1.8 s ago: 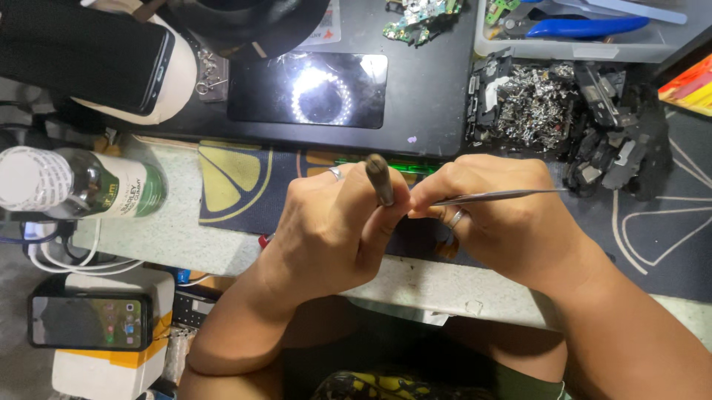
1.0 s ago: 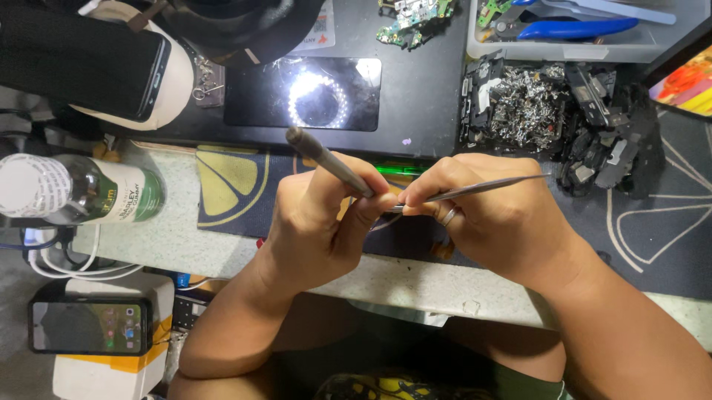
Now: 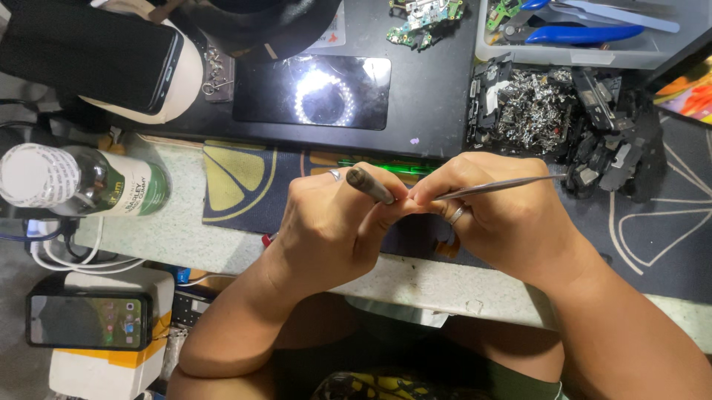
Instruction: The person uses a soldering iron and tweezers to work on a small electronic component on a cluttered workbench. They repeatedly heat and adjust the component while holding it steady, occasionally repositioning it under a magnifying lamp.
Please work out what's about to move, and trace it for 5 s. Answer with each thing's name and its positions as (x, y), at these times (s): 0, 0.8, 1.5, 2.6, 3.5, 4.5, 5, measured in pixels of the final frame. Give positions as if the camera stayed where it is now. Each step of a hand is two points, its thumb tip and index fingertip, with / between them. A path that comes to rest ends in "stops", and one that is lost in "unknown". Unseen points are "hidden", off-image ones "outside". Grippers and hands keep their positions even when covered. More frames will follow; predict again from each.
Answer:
gray pen-shaped tool with dark cap: (370, 187) (326, 168) (364, 199) (348, 175) (340, 185) (369, 151) (365, 170)
slim metal tweezers: (489, 187) (494, 181) (487, 182) (483, 178) (483, 175) (500, 151) (520, 161)
left hand: (408, 198)/(396, 190) (395, 193)/(383, 179) (409, 201)/(399, 193) (402, 192)/(393, 184) (397, 194)/(387, 188) (409, 185)/(406, 176) (410, 193)/(400, 181)
right hand: (423, 203)/(431, 191) (425, 204)/(431, 190) (425, 202)/(428, 191) (423, 199)/(428, 188) (423, 198)/(429, 187) (430, 191)/(431, 177) (435, 193)/(436, 182)

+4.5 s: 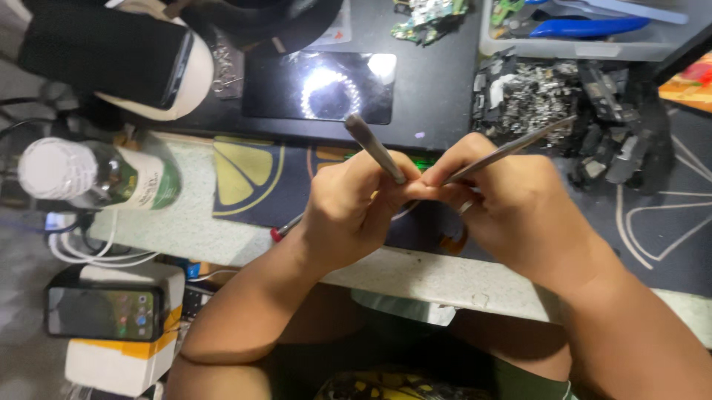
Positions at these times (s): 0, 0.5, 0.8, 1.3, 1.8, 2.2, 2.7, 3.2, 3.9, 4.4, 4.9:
gray pen-shaped tool with dark cap: (376, 149) (372, 167) (368, 163) (348, 134) (353, 136) (326, 155) (354, 191) (377, 165) (426, 238) (365, 185) (365, 188)
slim metal tweezers: (506, 150) (526, 159) (528, 157) (534, 151) (539, 165) (504, 172) (502, 176) (492, 183) (487, 189) (489, 182) (487, 183)
tiny electronic component: (416, 183) (424, 195) (421, 201) (419, 197) (417, 200) (414, 202) (423, 200) (426, 199) (426, 196) stops
left hand: (415, 183)/(412, 173) (416, 190)/(405, 178) (413, 187)/(406, 174) (400, 179)/(390, 159) (402, 180)/(390, 165) (406, 191)/(390, 172) (415, 202)/(406, 185) (419, 194)/(415, 178) (402, 215)/(437, 191) (423, 196)/(418, 185) (418, 195)/(413, 184)
right hand: (436, 189)/(437, 175) (441, 191)/(442, 180) (439, 192)/(446, 180) (440, 192)/(448, 176) (439, 196)/(448, 181) (442, 197)/(439, 185) (435, 200)/(438, 192) (436, 202)/(435, 189) (450, 200)/(445, 184) (443, 201)/(445, 186) (439, 201)/(441, 186)

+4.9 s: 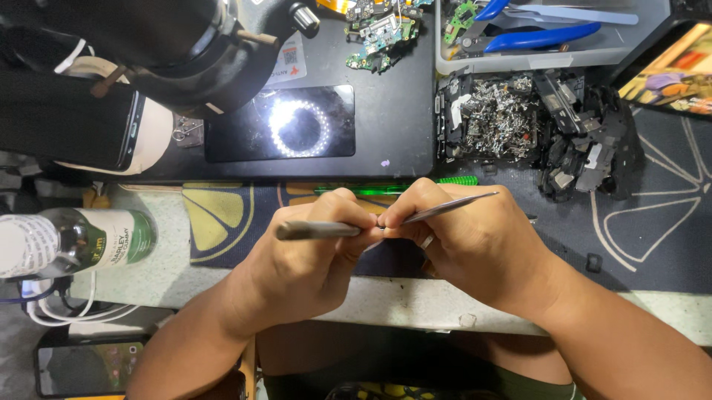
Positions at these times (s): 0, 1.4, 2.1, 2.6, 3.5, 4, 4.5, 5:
gray pen-shaped tool with dark cap: (319, 230) (347, 221) (324, 193) (343, 222) (314, 203) (356, 256) (335, 204) (330, 205)
slim metal tweezers: (445, 208) (490, 192) (494, 190) (486, 193) (471, 220) (478, 216) (490, 201) (489, 197)
left hand: (376, 229)/(366, 222) (374, 236)/(361, 213) (368, 218)/(348, 212) (371, 228)/(358, 222) (370, 226)/(356, 223) (369, 239)/(368, 236) (375, 233)/(358, 227) (373, 225)/(353, 222)
right hand: (402, 228)/(398, 217) (418, 222)/(403, 212) (404, 213)/(407, 208) (415, 215)/(399, 210) (409, 225)/(398, 218) (417, 224)/(397, 220) (408, 228)/(399, 213) (394, 225)/(397, 216)

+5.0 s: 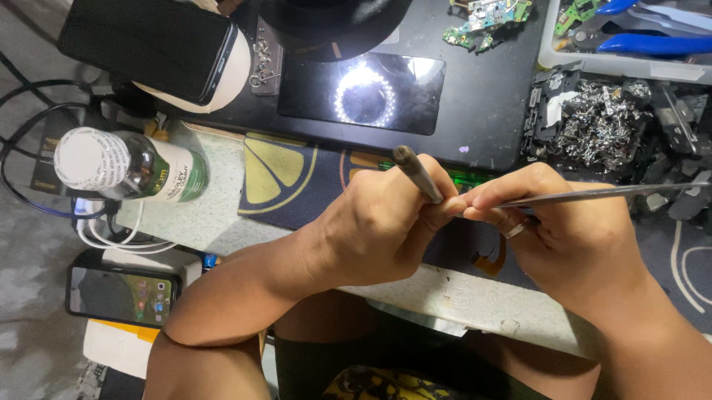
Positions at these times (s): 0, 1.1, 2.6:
gray pen-shaped tool with dark cap: (419, 176) (475, 225) (423, 162)
right hand: (474, 209)/(482, 199) (483, 200)/(480, 190) (517, 211)/(497, 197)

